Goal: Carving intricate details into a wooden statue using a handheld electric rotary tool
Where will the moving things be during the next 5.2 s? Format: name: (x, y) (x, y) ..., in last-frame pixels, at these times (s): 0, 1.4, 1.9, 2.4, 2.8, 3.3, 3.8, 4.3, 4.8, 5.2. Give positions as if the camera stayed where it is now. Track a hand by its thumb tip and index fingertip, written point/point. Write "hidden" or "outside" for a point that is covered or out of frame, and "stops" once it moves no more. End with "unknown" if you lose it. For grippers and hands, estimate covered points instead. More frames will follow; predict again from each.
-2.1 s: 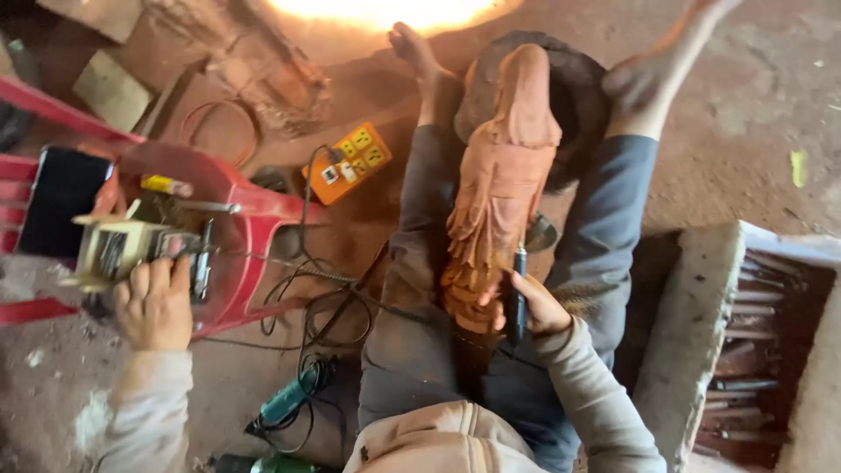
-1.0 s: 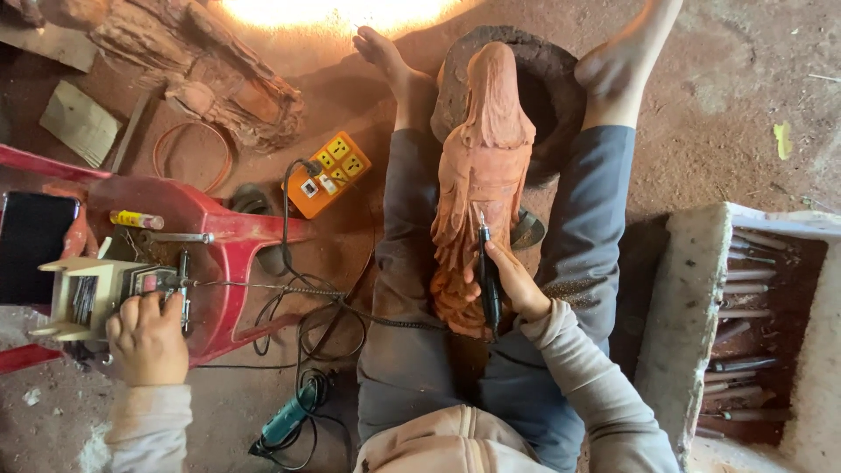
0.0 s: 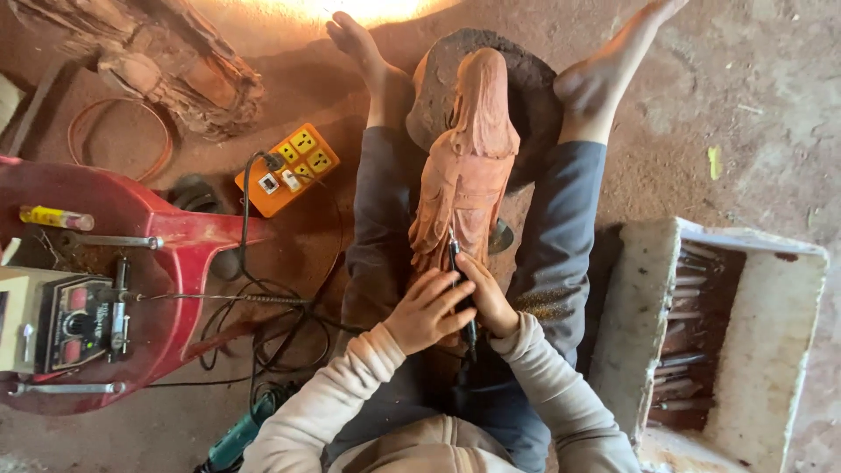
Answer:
left hand: (466, 308)/(478, 307) (463, 266)/(463, 291) (485, 284)/(482, 295) (484, 288)/(481, 297) (483, 290)/(478, 297) (463, 281)/(468, 291) (485, 282)/(486, 285) stops
right hand: (459, 255)/(451, 253) (463, 243)/(460, 268) (468, 243)/(464, 267) (469, 250)/(465, 272) (466, 251)/(464, 273) (465, 254)/(463, 278) (471, 248)/(473, 272) (472, 238)/(470, 261) stops

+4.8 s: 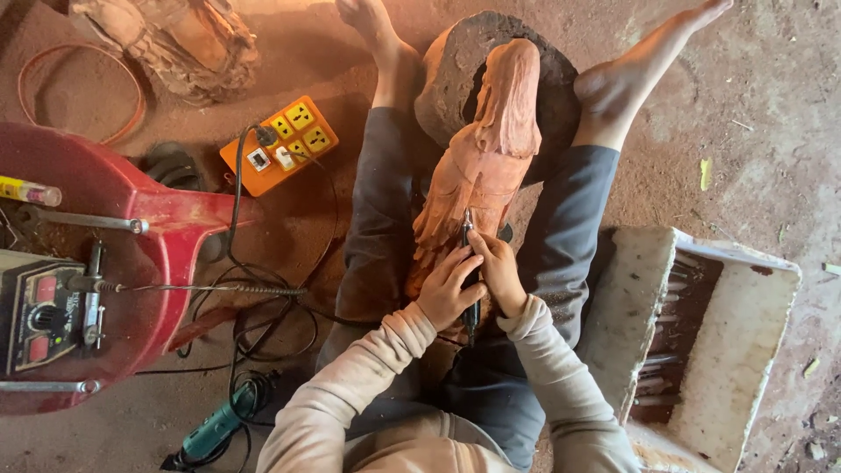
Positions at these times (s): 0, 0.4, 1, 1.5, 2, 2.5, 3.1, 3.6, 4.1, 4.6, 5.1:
black rotary carving handpiece: (470, 280) (471, 279) (467, 282) (462, 287) (452, 290) (448, 281) (460, 283) (461, 278) (457, 280) (450, 289) (461, 277)
left hand: (485, 272)/(477, 280) (485, 274)/(479, 278) (480, 280)/(475, 281) (475, 287)/(472, 284) (464, 293)/(465, 291) (460, 283)/(459, 282) (469, 279)/(470, 276) (472, 275)/(470, 274) (467, 279)/(466, 278) (461, 290)/(459, 287) (472, 276)/(469, 258)
right hand: (472, 232)/(466, 255) (470, 227)/(463, 250) (466, 236)/(461, 263) (462, 241)/(459, 265) (461, 246)/(456, 263) (460, 237)/(451, 251) (464, 239)/(455, 257) (462, 234)/(455, 249) (457, 239)/(453, 252) (451, 247)/(447, 263) (462, 233)/(459, 251)

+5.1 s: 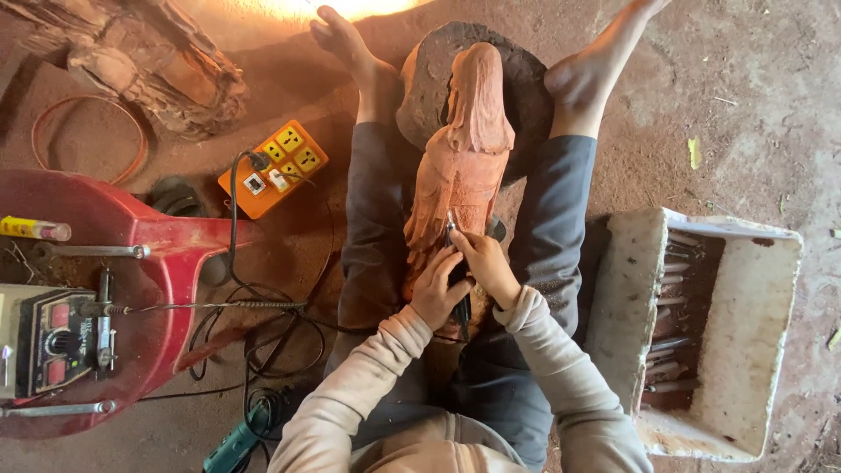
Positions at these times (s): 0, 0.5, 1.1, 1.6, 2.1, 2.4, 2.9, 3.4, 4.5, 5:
black rotary carving handpiece: (459, 277) (452, 284) (456, 312) (468, 324) (466, 323) (463, 322) (473, 303) (453, 285) (449, 298) (459, 303)
left hand: (471, 276)/(464, 258) (463, 291)/(452, 263) (470, 318)/(468, 298) outside outside outside (478, 338)/(467, 302) (451, 305)/(436, 274) (450, 318)/(433, 287) (465, 324)/(448, 286)
right hand: (453, 234)/(455, 252) (444, 244)/(453, 260) (455, 269)/(448, 280) (479, 281)/(473, 302) (472, 281)/(463, 299) (470, 280)/(461, 299) (474, 267)/(465, 283) (459, 259)/(456, 275) (451, 276)/(446, 285) (454, 276)/(463, 280)

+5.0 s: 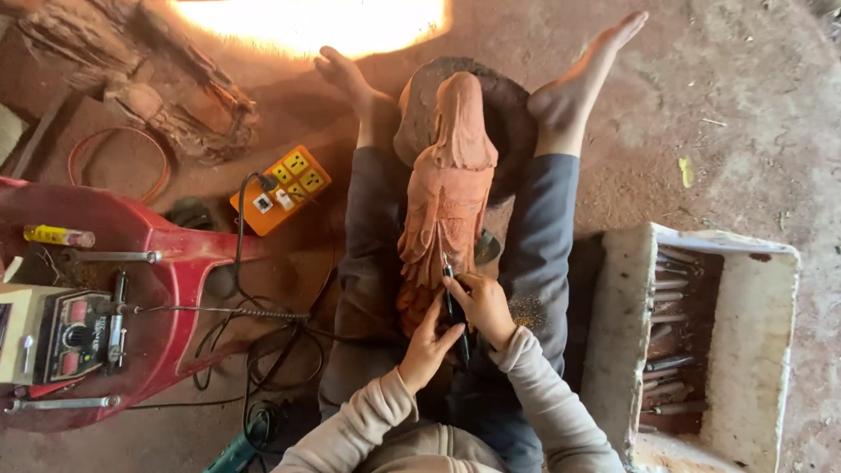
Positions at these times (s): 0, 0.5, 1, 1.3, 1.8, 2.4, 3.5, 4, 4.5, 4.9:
black rotary carving handpiece: (455, 309) (448, 287) (446, 285) (443, 281) (442, 286) (440, 286) (448, 316) (444, 326) (427, 329) (435, 326)
left hand: (460, 330)/(446, 294) (456, 301)/(438, 267) (454, 304)/(440, 269) (450, 300)/(437, 267) (448, 300)/(436, 268) (446, 301)/(433, 268) (499, 464)/(520, 429) outside/(541, 458) (433, 343)/(421, 306) (440, 336)/(426, 303)
right hand: (447, 282)/(457, 287) (434, 252)/(452, 267) (439, 257)/(452, 263) (438, 254)/(446, 257) (435, 257)/(444, 259) (436, 256)/(444, 261) (453, 291)/(447, 294) (449, 290)/(443, 303) (429, 302)/(423, 307) (426, 298)/(448, 312)

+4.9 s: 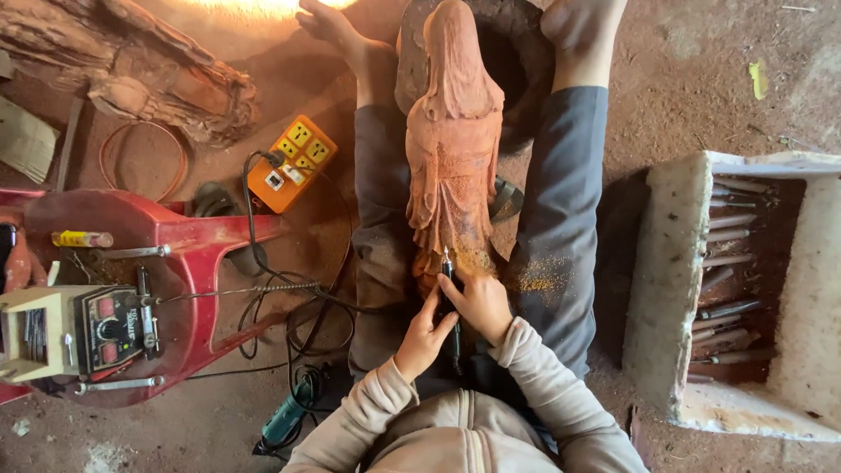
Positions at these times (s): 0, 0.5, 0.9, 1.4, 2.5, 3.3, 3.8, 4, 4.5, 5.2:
left hand: (455, 316)/(441, 282) (460, 313)/(447, 279) (460, 314)/(446, 280) (469, 318)/(456, 284) (471, 313)/(456, 280) (471, 311)/(455, 279) (465, 307)/(449, 275) (467, 306)/(452, 274) (466, 301)/(450, 270) (458, 307)/(443, 274)
right hand: (436, 279)/(463, 290) (443, 273)/(466, 289) (443, 275)/(466, 291) (453, 277)/(475, 295) (452, 277)/(475, 291) (450, 277)/(474, 289) (444, 272)/(469, 286) (446, 271)/(470, 285) (445, 264)/(469, 280) (436, 271)/(460, 285)

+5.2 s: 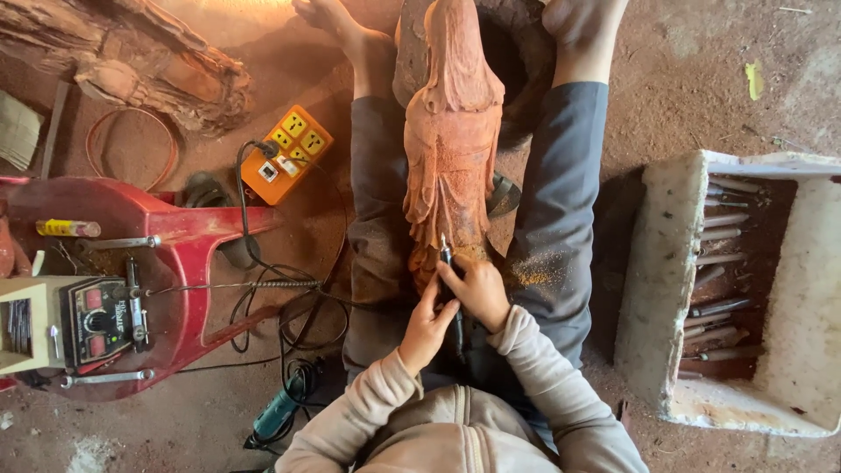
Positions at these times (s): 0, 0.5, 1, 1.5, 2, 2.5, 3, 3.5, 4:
black rotary carving handpiece: (451, 293) (435, 296) (436, 297) (433, 298) (396, 261) (402, 265) (403, 270) (432, 311) (463, 299)
left hand: (457, 301)/(442, 268) (441, 305)/(426, 272) (443, 306)/(428, 272) (440, 303)/(427, 268) (404, 275)/(404, 242) (406, 277)/(408, 244) (406, 286)/(407, 253) (437, 318)/(425, 282) (466, 309)/(455, 272)
right hand: (435, 265)/(459, 280) (422, 268)/(448, 281) (424, 270)/(449, 285) (424, 265)/(446, 284) (410, 245)/(400, 258) (418, 246)/(407, 263) (414, 252)/(406, 270) (429, 283)/(439, 293) (456, 271)/(469, 281)

